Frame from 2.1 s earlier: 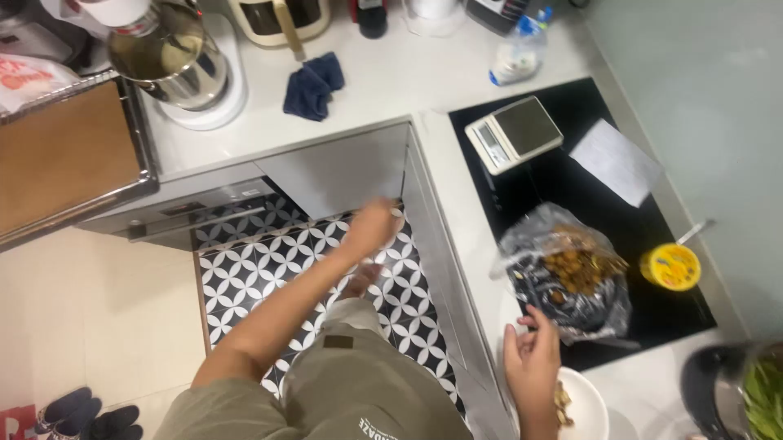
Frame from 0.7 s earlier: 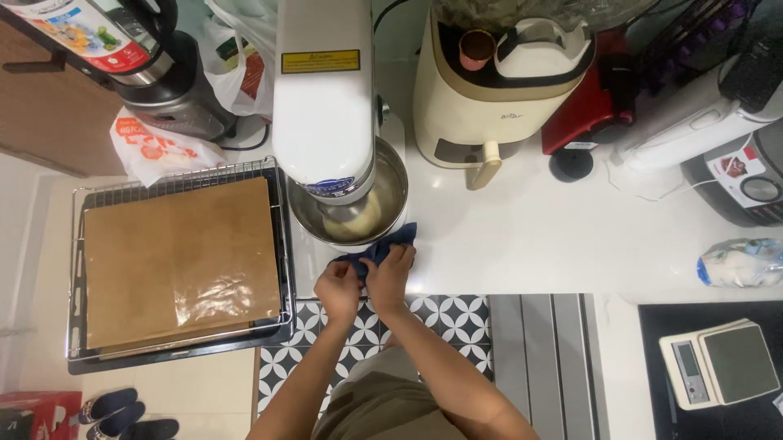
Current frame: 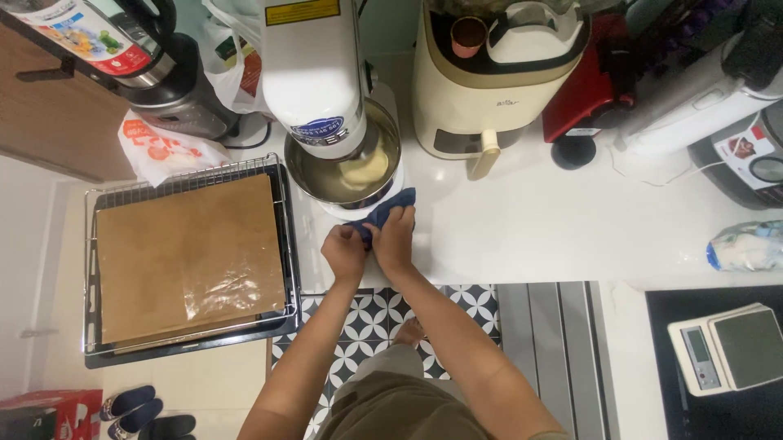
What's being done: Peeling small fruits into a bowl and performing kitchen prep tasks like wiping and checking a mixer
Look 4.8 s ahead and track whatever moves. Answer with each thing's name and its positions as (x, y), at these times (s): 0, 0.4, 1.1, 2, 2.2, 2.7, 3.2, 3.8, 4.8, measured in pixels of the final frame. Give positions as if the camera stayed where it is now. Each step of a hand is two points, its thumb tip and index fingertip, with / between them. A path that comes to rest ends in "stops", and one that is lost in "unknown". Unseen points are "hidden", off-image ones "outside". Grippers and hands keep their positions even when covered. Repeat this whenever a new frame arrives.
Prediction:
dark blue cloth: (380, 215) (424, 253) (530, 359) (523, 411) (518, 411) (522, 414) (520, 418) (574, 420) outside
left hand: (351, 234)/(353, 232) (408, 274)/(401, 239) (382, 99)/(390, 88) (380, 47)/(378, 46) (355, 58)/(353, 57) (311, 83)/(306, 83) (251, 32)/(242, 34) outside outside
right hand: (367, 225)/(390, 215) (421, 252)/(442, 255) (541, 357)/(564, 378) (537, 414)/(556, 438) (533, 413)/(554, 439) (542, 417)/outside (542, 421)/outside outside outside

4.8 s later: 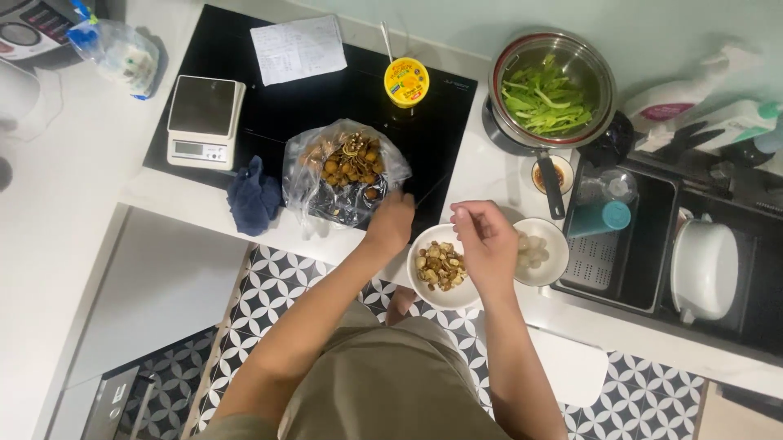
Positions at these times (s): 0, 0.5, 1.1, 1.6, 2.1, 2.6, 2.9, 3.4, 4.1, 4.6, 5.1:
small knife: hidden (295, 246) (324, 229) (422, 279) (439, 289) (437, 291) (444, 291) (428, 278) (441, 286) (446, 288) (433, 280)
single longan fruit: hidden hidden (384, 215) (468, 268) (482, 275) (476, 278) (479, 276) (458, 273) (473, 274) (479, 268) (485, 279)
left hand: (404, 222)/(403, 213) (281, 267)/(293, 258) (328, 239)/(349, 214) (431, 289)/(454, 259) (450, 291)/(469, 273) (453, 293)/(471, 277) (462, 293)/(482, 273) (443, 266)/(457, 254) (447, 291)/(462, 267) (460, 283)/(477, 263) (448, 273)/(452, 251)
right hand: (463, 211)/(456, 206) (349, 206)/(344, 201) (389, 219)/(390, 205) (461, 274)/(478, 256) (473, 284)/(488, 274) (470, 284)/(481, 280) (473, 282)/(485, 281) (449, 276)/(460, 279) (466, 283)/(481, 268) (471, 274)/(487, 266) (486, 281)/(483, 265)

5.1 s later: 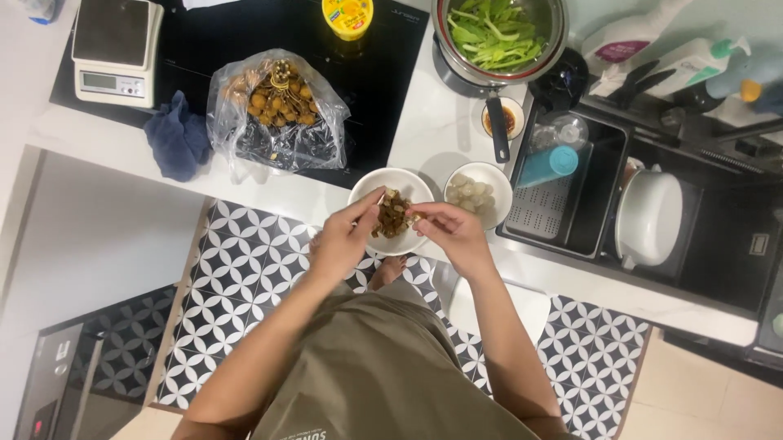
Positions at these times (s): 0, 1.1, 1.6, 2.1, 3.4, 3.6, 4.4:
small knife: (362, 220) (359, 227) (355, 212) (368, 221) (344, 219) (316, 238) (203, 244)
single longan fruit: (416, 219) (394, 215) (398, 217) (400, 211) hidden hidden hidden
left hand: (376, 212)/(383, 190) (375, 223)/(393, 204) (371, 209)/(383, 199) (375, 226)/(392, 204) (361, 210)/(366, 217) (331, 197)/(348, 205) (221, 228)/(233, 217)
right hand: (417, 220)/(415, 204) (399, 217)/(400, 205) (393, 220)/(403, 203) (398, 214)/(407, 203) (434, 200)/(438, 198) (389, 218)/(388, 209) (320, 116)/(312, 132)

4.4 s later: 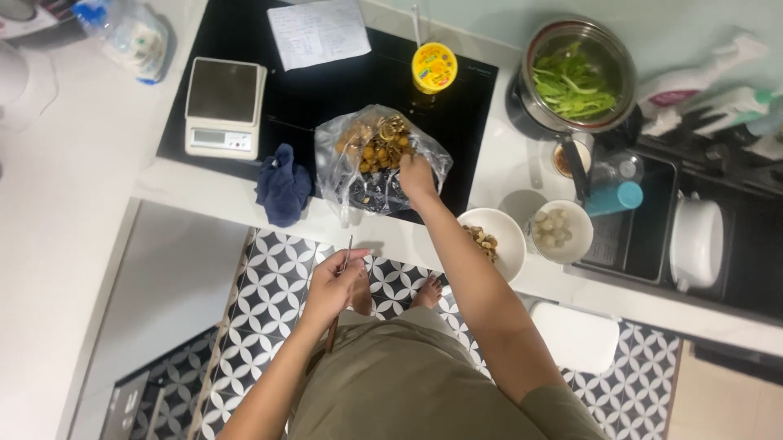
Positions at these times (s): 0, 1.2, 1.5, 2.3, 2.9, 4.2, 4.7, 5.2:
small knife: (341, 281) (518, 279) (536, 282) (525, 270) (499, 247) (523, 270) (510, 269) (492, 260)
left hand: (358, 265)/(366, 254) (534, 279)/(545, 251) (554, 282)/(564, 256) (538, 271)/(545, 255) (508, 246)/(512, 237) (535, 269)/(546, 250) (525, 261)/(537, 246) (513, 260)/(518, 242)
right hand: (409, 155)/(399, 169) (533, 262)/(542, 248) (543, 268)/(552, 249) (538, 264)/(548, 251) (521, 248)/(527, 240) (538, 252)/(525, 249) (530, 251)/(523, 246) (525, 263)/(530, 247)

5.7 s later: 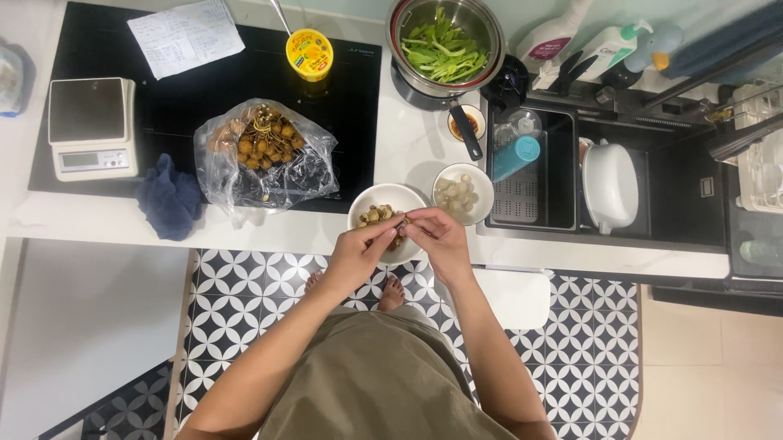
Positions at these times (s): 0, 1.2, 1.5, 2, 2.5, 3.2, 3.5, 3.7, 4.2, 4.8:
left hand: (393, 228)/(403, 212) (392, 227)/(399, 208) (392, 227)/(398, 205) (385, 220)/(394, 202) (388, 227)/(392, 210) (390, 223)/(397, 209) (385, 226)/(386, 208) (398, 231)/(403, 206) stops

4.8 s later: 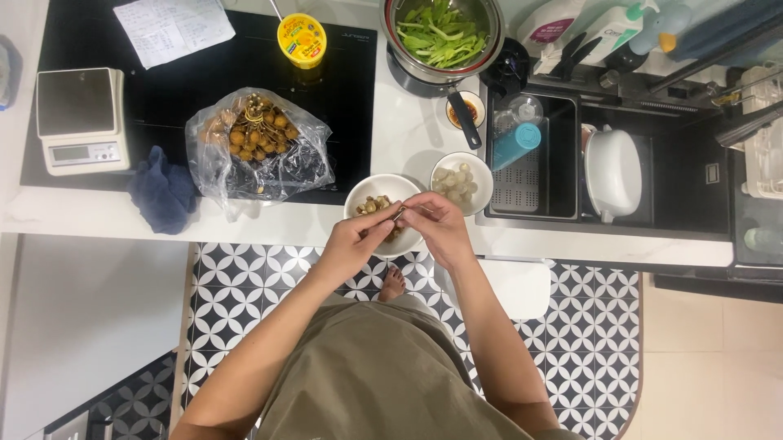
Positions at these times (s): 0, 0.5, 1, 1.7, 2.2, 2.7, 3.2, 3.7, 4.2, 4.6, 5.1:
small knife: (379, 225) (349, 251) (357, 233) (336, 218) (221, 264) (212, 239) (215, 209) (219, 198) (216, 202) (209, 191) (206, 173)
single longan fruit: (403, 211) (394, 210) (466, 184) hidden hidden hidden hidden hidden hidden hidden hidden
bunch of longans on stems: (254, 127) (254, 127) (254, 127) (254, 127) (254, 127) (254, 127) (254, 127) (258, 124) (254, 131) (256, 147) (247, 144)
left hand: (391, 222)/(400, 202) (374, 207)/(379, 196) (371, 223)/(369, 220) (349, 214)/(347, 207) (235, 243)/(245, 236) (225, 240)/(237, 233) (226, 208)/(237, 194) (232, 196)/(239, 187) (230, 202)/(238, 194) (228, 179)/(230, 190) (228, 158)/(222, 180)
right hand: (402, 212)/(405, 201) (397, 211)/(395, 199) (465, 182)/(469, 179) (379, 186)/(375, 178) (249, 153)/(262, 143) (249, 144)/(256, 127) (248, 136)/(254, 122) (252, 134)/(265, 126) (261, 132)/(260, 124) (263, 147)/(263, 139) (255, 158)/(253, 149)

